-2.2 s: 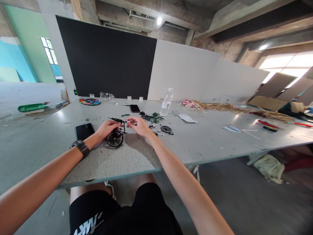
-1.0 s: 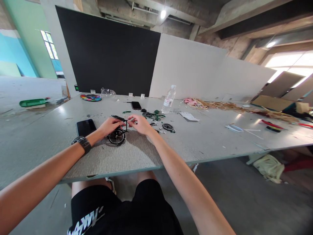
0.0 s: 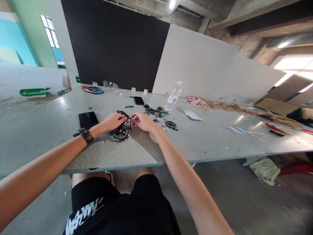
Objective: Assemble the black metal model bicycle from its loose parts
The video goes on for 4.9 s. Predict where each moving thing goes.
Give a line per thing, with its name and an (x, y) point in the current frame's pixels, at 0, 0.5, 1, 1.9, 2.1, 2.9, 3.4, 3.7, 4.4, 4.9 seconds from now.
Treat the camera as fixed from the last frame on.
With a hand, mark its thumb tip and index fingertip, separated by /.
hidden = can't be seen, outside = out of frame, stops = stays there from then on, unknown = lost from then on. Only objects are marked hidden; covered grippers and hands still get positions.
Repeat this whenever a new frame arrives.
left hand: (128, 118)/(127, 124) (127, 118)/(126, 125) (129, 119)/(128, 123) (128, 118)/(128, 122) (128, 118)/(128, 123) (129, 118)/(129, 123) (129, 117)/(128, 121) (128, 115)/(127, 120) (125, 111)/(125, 116) (126, 113)/(126, 119)

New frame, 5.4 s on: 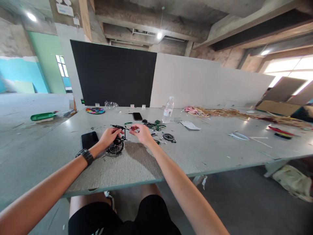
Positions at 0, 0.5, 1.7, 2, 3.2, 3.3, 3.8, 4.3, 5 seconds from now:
small silver and black bicycle part: (130, 129) (130, 129) (131, 128) (128, 129) (118, 125) stops
left hand: (123, 129)/(124, 134) (122, 128)/(123, 133) (120, 132)/(119, 137) (121, 128)/(120, 129) stops
right hand: (129, 132)/(129, 129) (128, 131)/(130, 129) (131, 127)/(130, 127) (128, 129)/(127, 129) (134, 131)/(129, 131) stops

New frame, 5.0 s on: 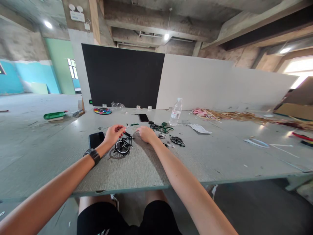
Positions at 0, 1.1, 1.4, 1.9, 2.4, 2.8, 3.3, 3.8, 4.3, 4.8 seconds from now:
right hand: (140, 132)/(136, 131) (140, 132)/(137, 133) (140, 132)/(137, 133) (138, 128)/(134, 128) (129, 128)/(126, 126) (130, 128)/(126, 127) (130, 128)/(127, 127) (130, 128)/(127, 128) (129, 129)/(128, 128) (130, 128)/(130, 130)

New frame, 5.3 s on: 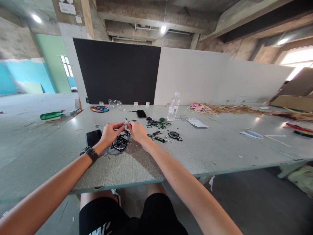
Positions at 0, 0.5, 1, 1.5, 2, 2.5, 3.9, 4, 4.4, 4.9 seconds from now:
black model bicycle frame with wheel: (120, 141) (120, 141) (120, 141) (120, 141) (120, 141) (120, 141) (129, 149) (129, 148) (129, 146) (131, 144)
left hand: (126, 127)/(125, 123) (126, 127)/(125, 123) (127, 128)/(126, 123) (123, 122)/(122, 121) (124, 122)/(123, 121) (119, 131)/(120, 124) (128, 134)/(129, 136) (128, 136)/(131, 136) (127, 139)/(130, 134) (127, 137)/(128, 137)
right hand: (127, 124)/(128, 128) (127, 125)/(127, 129) (127, 125)/(127, 128) (137, 127)/(138, 129) (127, 126)/(125, 125) (129, 125)/(128, 126) (130, 123)/(131, 124) (130, 124)/(131, 124) (130, 124)/(131, 125) (131, 124)/(128, 124)

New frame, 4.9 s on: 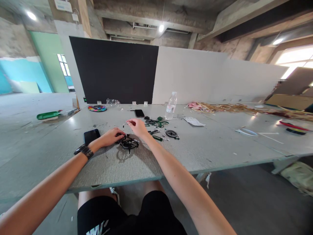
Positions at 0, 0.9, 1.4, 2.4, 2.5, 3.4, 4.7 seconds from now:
black model bicycle frame with wheel: (128, 142) (130, 142) (130, 142) (131, 142) (130, 143) (130, 142) (121, 145)
small silver and black bicycle part: (126, 124) (125, 131) (125, 132) (124, 133) (124, 133) (124, 134) (128, 125)
right hand: (128, 123)/(126, 123) (125, 130)/(126, 129) (125, 129)/(125, 130) (123, 130)/(124, 132) (123, 130)/(124, 132) (122, 131)/(124, 133) (131, 123)/(127, 125)

